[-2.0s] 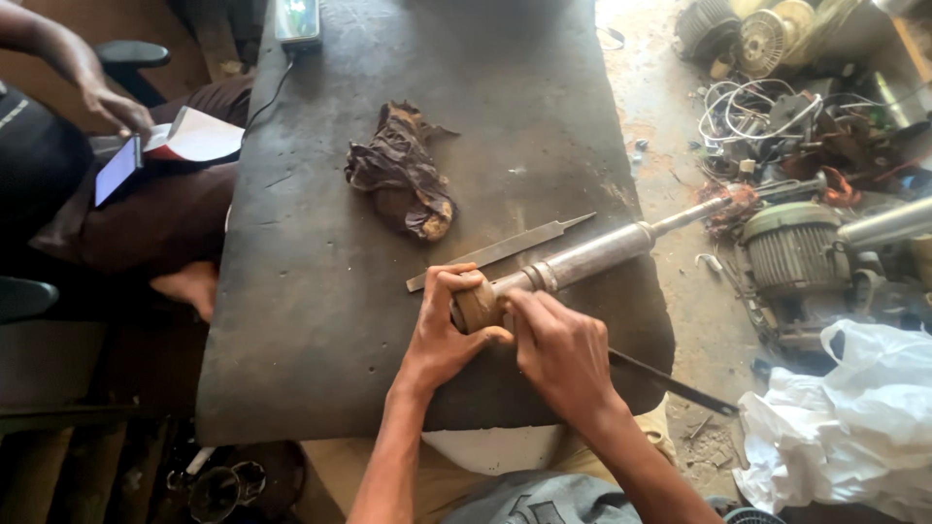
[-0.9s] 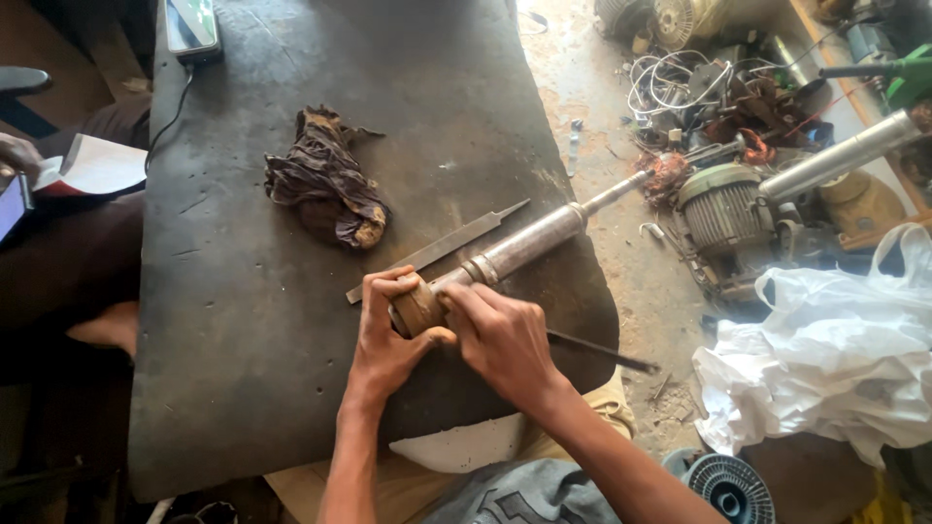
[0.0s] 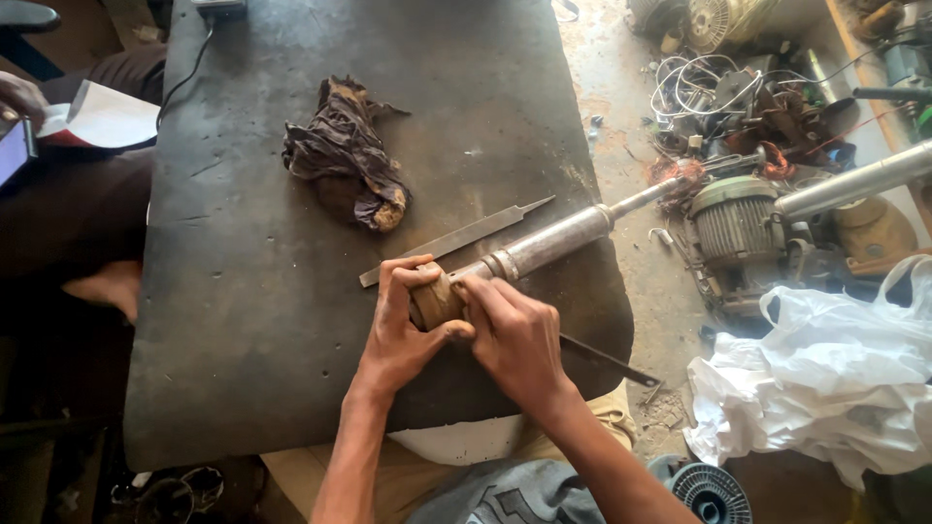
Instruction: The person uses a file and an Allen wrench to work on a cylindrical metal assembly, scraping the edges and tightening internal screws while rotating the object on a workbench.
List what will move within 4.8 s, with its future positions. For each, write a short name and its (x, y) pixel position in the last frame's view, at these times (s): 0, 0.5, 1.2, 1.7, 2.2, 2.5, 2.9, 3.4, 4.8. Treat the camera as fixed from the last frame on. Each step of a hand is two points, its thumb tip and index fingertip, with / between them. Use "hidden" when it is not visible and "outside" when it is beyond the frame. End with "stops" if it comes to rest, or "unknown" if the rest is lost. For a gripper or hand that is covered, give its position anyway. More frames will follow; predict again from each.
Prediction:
black hacksaw blade: (577, 346) (623, 391) (598, 379) (578, 371) (578, 403) (577, 411) (579, 415) (586, 431) (591, 436)
left hand: (474, 329)/(433, 273) (489, 309)/(439, 267) (472, 300)/(450, 257) (458, 287)/(429, 244) (453, 282)/(426, 239) (451, 283)/(426, 240) (452, 282)/(426, 239) (455, 293)/(428, 240) (459, 295)/(427, 244)
right hand: (469, 298)/(463, 280) (528, 307)/(526, 290) (494, 297)/(495, 289) (455, 283)/(460, 279) (445, 278)/(448, 275) stops

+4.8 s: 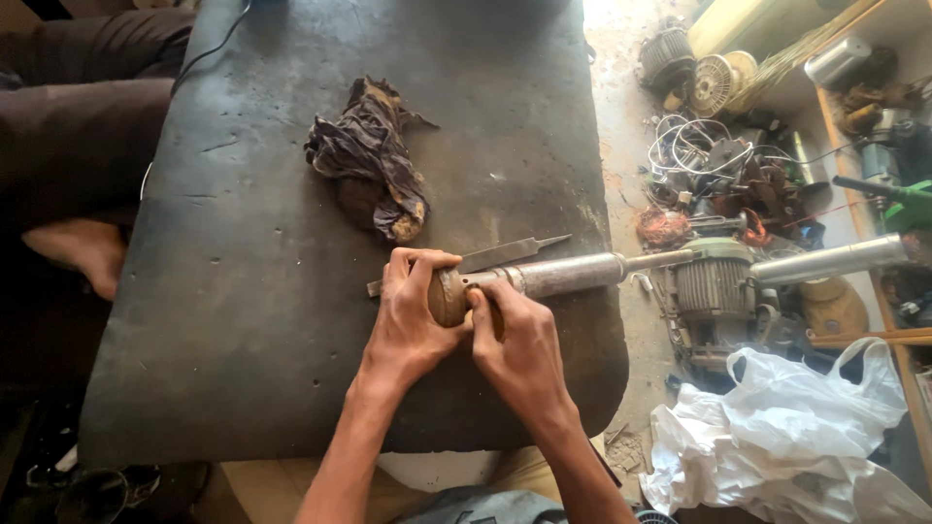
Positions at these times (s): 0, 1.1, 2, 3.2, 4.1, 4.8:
black hacksaw blade: (603, 466) (596, 469) hidden (582, 414) hidden hidden
right hand: (475, 296)/(475, 290) (472, 298)/(472, 294) (475, 307)/(476, 306) (479, 303)/(478, 295) (479, 313)/(483, 313) (475, 307)/(478, 311)

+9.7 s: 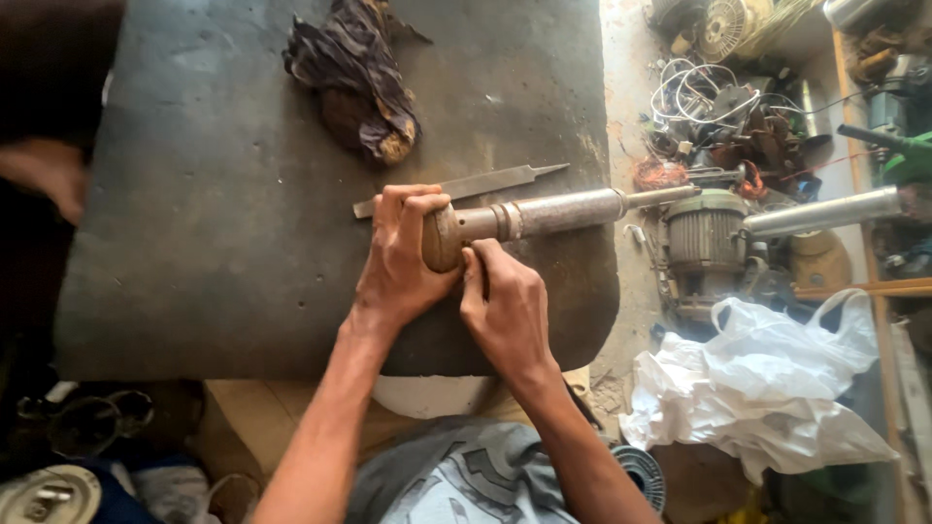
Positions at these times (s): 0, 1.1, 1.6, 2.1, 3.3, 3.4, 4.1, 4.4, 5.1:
black hacksaw blade: (580, 405) (580, 336) (577, 335) (574, 346) (574, 329) (575, 334) (571, 323) (573, 317) (570, 338)
right hand: (469, 247)/(472, 247) (470, 239)/(472, 232) (471, 236)/(472, 227) (475, 239)/(477, 235) (473, 237)/(475, 231) (476, 234)/(477, 228) (469, 226)/(468, 216) (470, 227)/(470, 220) (469, 241)/(471, 238)

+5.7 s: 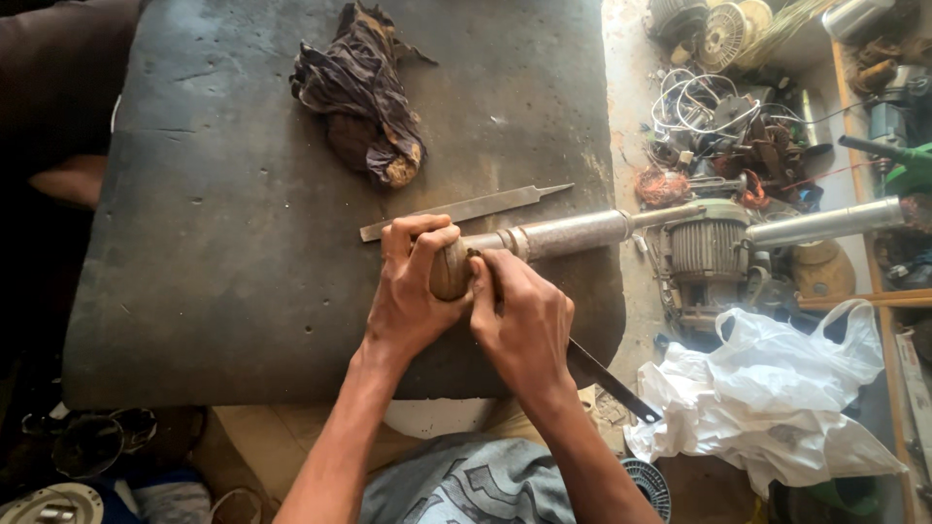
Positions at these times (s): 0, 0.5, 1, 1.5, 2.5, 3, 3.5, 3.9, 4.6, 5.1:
black hacksaw blade: (585, 361) (578, 349) (580, 365) (584, 381) (576, 365) (581, 368) stops

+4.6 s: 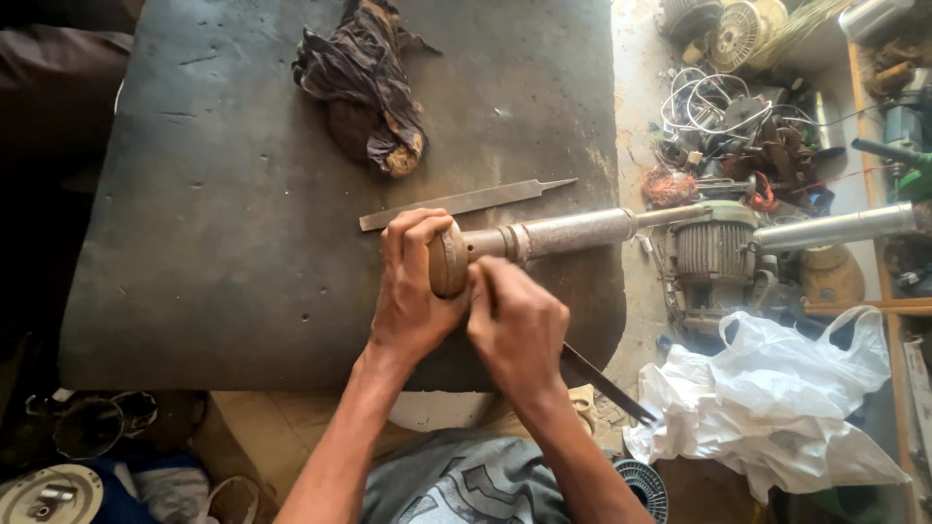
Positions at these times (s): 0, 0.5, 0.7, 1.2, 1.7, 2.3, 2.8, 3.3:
cylindrical metal shaft assembly: (556, 236) (557, 233) (555, 235) (557, 236) (559, 239) (563, 252) (562, 254) (573, 251)
black hacksaw blade: (580, 365) (574, 369) (573, 356) (576, 349) (580, 351) (601, 392) (596, 376) (611, 379)
left hand: (476, 269)/(444, 217) (476, 269)/(445, 219) (476, 266)/(444, 219) (474, 270)/(449, 225) (471, 283)/(441, 228) (465, 315)/(459, 292) (464, 315)/(460, 306) (465, 313)/(470, 300)
right hand: (474, 267)/(476, 260) (475, 267)/(480, 258) (470, 252)/(472, 243) (475, 247)/(479, 237) (475, 251)/(479, 240) (492, 294)/(496, 279) (488, 282)/(488, 271) (496, 277)/(496, 261)

